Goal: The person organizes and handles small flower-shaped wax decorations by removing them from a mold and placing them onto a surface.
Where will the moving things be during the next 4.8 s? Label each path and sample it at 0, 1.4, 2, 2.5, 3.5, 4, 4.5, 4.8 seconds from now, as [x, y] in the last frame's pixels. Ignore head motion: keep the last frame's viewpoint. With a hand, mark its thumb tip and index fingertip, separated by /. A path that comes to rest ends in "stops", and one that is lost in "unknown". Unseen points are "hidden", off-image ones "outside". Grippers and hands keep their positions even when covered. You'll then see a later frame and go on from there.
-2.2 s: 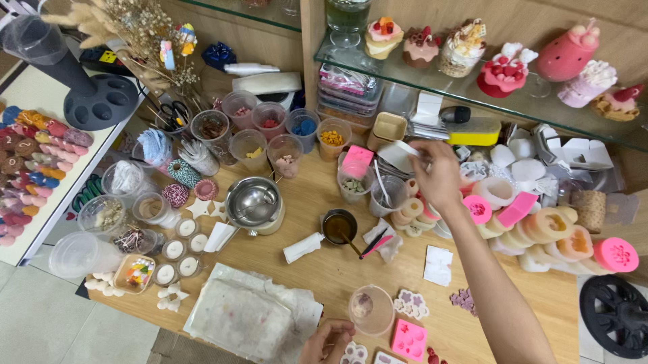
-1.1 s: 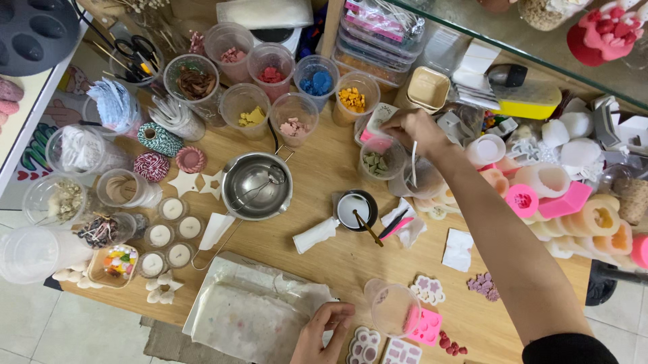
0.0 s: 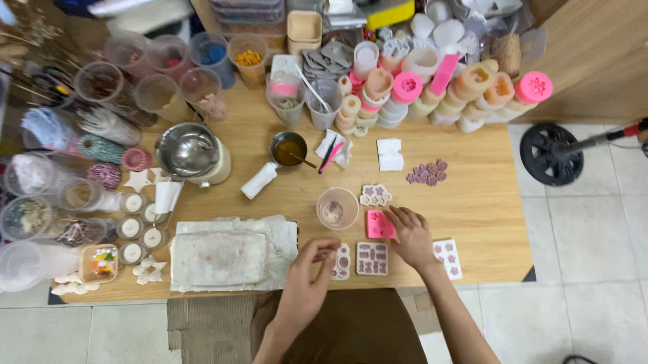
pink square silicone mold: [381, 224] [290, 50] [293, 67] [293, 67] [293, 67] hidden hidden hidden
white scalloped flower mold: [376, 195] [376, 195] [376, 195] [376, 195] [383, 216] [404, 297] [393, 292] [387, 294]
purple wax flower: hidden hidden hidden hidden hidden [412, 294] [391, 286] [384, 286]
left hand: [333, 256]/[335, 247] [311, 228]/[310, 220] [314, 221]/[314, 208] [334, 247]/[334, 236] [372, 299]/[372, 287] [394, 290]/[387, 288] [384, 281]/[380, 277] [374, 280]/[376, 281]
right hand: [391, 240]/[387, 211] [293, 61]/[292, 39] [303, 49]/[304, 48] [414, 219]/[413, 210] [379, 225]/[389, 211] [399, 304]/[394, 282] [399, 275]/[391, 274] [394, 276]/[389, 276]

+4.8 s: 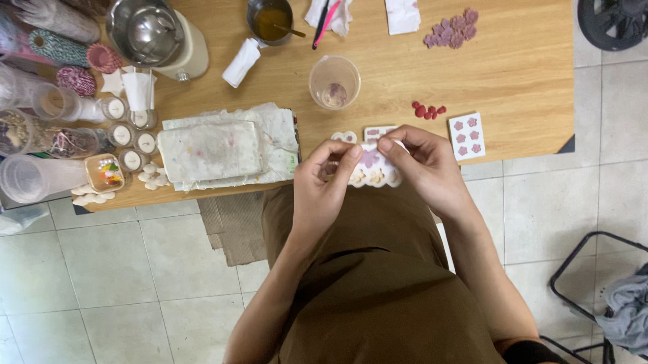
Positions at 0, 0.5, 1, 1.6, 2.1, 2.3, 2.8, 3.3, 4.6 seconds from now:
white scalloped flower mold: [374, 167] [376, 173] [389, 143] [388, 144] [386, 144] [385, 144] [374, 140] [368, 137] [367, 147]
purple wax flower: hidden hidden [375, 154] [372, 155] [371, 157] [370, 157] [358, 151] [356, 149] [469, 89]
purple wax flower: [370, 158] [371, 164] [384, 131] [383, 133] [382, 133] [381, 132] [367, 126] [360, 128] [363, 134]
left hand: [357, 151]/[361, 154] [355, 158]/[362, 161] [363, 156]/[364, 148] [356, 149]/[366, 148] [355, 149]/[367, 146] [353, 149]/[367, 144] [339, 145]/[357, 142] [340, 147]/[351, 144] [347, 149]/[357, 153]
right hand: [382, 146]/[377, 148] [387, 148]/[379, 154] [393, 147]/[383, 138] [392, 148]/[384, 140] [391, 148]/[381, 137] [391, 148]/[380, 138] [375, 145]/[369, 135] [352, 167]/[368, 132] [469, 89]/[473, 83]

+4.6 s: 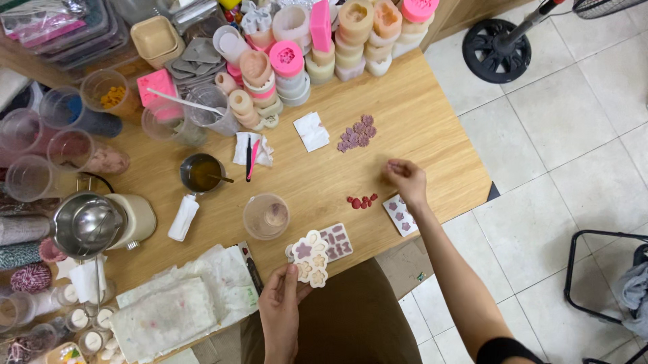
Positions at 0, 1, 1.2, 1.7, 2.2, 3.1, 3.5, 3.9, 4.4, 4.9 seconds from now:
white scalloped flower mold: [310, 259] [316, 247] [317, 248] [316, 243] [305, 282] [293, 296] [294, 295] [293, 278] [293, 286] [296, 287]
purple wax flower: [388, 169] [373, 140] stops
purple wax flower: [303, 250] [309, 239] [310, 240] [308, 237] [298, 272] [289, 284] [290, 284] [284, 275] [289, 288] [292, 288]
left hand: [291, 270]/[303, 267] [297, 256]/[307, 255] [298, 257]/[307, 255] [302, 258]/[305, 253] [288, 277]/[289, 269] [270, 283]/[282, 277] [270, 284]/[283, 276] [269, 282]/[278, 274] [274, 279]/[285, 279] [274, 280]/[289, 273]
right hand: [388, 169]/[390, 163] [373, 146]/[382, 141] [373, 145]/[382, 140] [364, 167]/[365, 163] [307, 266]/[305, 266] [297, 273]/[296, 276] [300, 269]/[299, 278] [300, 269]/[294, 272] [299, 275]/[299, 278] [301, 274]/[298, 276]

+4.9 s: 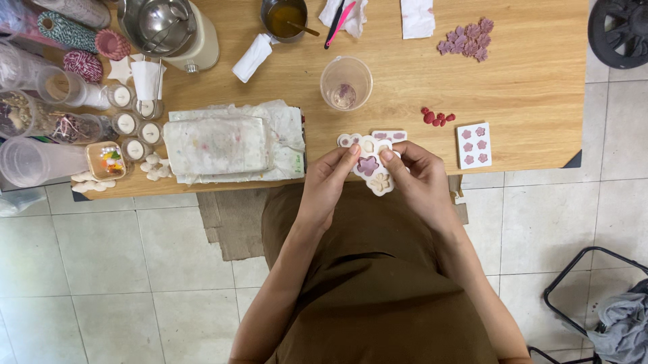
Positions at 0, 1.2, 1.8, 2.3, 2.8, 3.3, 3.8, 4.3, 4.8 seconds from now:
white scalloped flower mold: [373, 166] [378, 161] [375, 157] [373, 157] [370, 154] [358, 142] [337, 101] [301, 101] [344, 119]
purple wax flower: [368, 166] [370, 162] [368, 159] [367, 157] [369, 156] [362, 151] [345, 104] hidden hidden
left hand: [354, 150]/[368, 151] [355, 148]/[371, 147] [352, 145]/[369, 143] [349, 142]/[366, 141] [353, 142]/[365, 146] [347, 137]/[358, 141] [329, 93]/[335, 103] [274, 100]/[286, 106] [318, 116]/[326, 120]
right hand: [385, 153]/[377, 157] [388, 154]/[385, 155] [386, 151]/[385, 153] [382, 152]/[381, 152] [382, 154]/[377, 138] [353, 158]/[362, 133] [352, 104]/[349, 92] [366, 76]/[349, 80] [374, 131]/[368, 117]

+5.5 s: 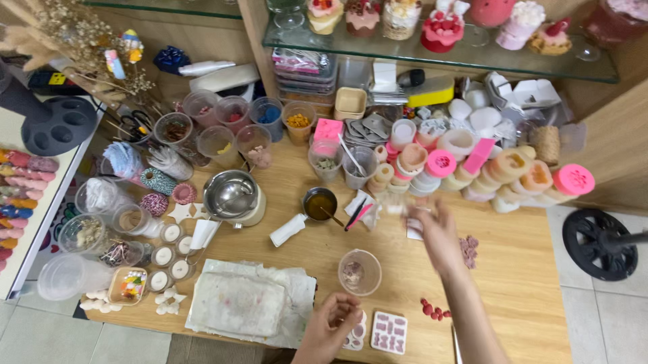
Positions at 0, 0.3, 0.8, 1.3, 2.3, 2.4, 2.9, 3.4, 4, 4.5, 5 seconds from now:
white scalloped flower mold: [393, 206] [349, 113] [319, 114] [320, 114] hidden hidden hidden hidden hidden hidden hidden
white rectangular six-flower mold: [466, 330] [466, 330] [466, 330] [466, 330] [466, 330] [466, 330] [471, 320] [399, 340] [380, 323] [400, 330] [403, 330]
left hand: [358, 314]/[355, 306] [351, 309]/[347, 302] [335, 283]/[334, 279] [332, 281]/[332, 277] [350, 327]/[355, 322] [350, 328]/[355, 321] [346, 326]/[349, 318] [381, 333]/[379, 319] [364, 320]/[365, 313] [367, 327]/[372, 331] [374, 334]/[378, 330]
right hand: [417, 211]/[419, 201] [358, 120]/[359, 109] [332, 120]/[333, 113] [361, 110]/[359, 109] [415, 352]/[419, 317] [424, 347]/[437, 316] [456, 329]/[497, 317] outside/[425, 310] [394, 352]/[442, 310] [399, 345]/[402, 322] [400, 349]/[407, 319]

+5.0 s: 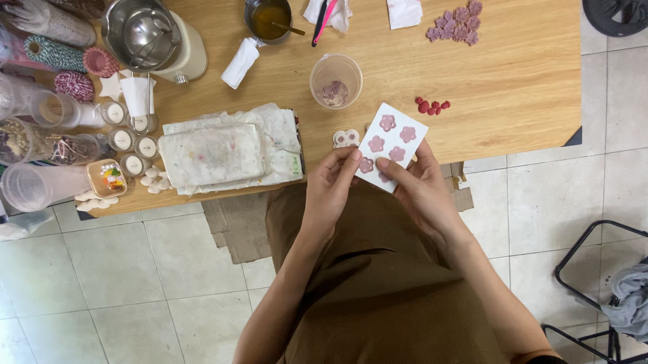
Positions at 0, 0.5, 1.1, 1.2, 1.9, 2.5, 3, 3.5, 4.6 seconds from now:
white rectangular six-flower mold: [390, 147] [386, 170] [396, 138] [397, 136] [396, 141] [395, 141] [394, 141] [393, 145] [387, 144]
left hand: [356, 156]/[362, 152] [358, 144]/[370, 140] [381, 173]/[370, 144] [376, 168]/[371, 150] [360, 152]/[368, 149] [358, 152]/[370, 148] [355, 151]/[368, 146] [355, 151]/[369, 149] [355, 149]/[367, 151]
right hand: [385, 161]/[391, 132] [415, 142]/[390, 149] [408, 154]/[403, 126] [403, 159]/[404, 123] [390, 161]/[403, 121] [392, 160]/[403, 123] [389, 160]/[402, 124] [389, 162]/[402, 130] [383, 159]/[396, 132]

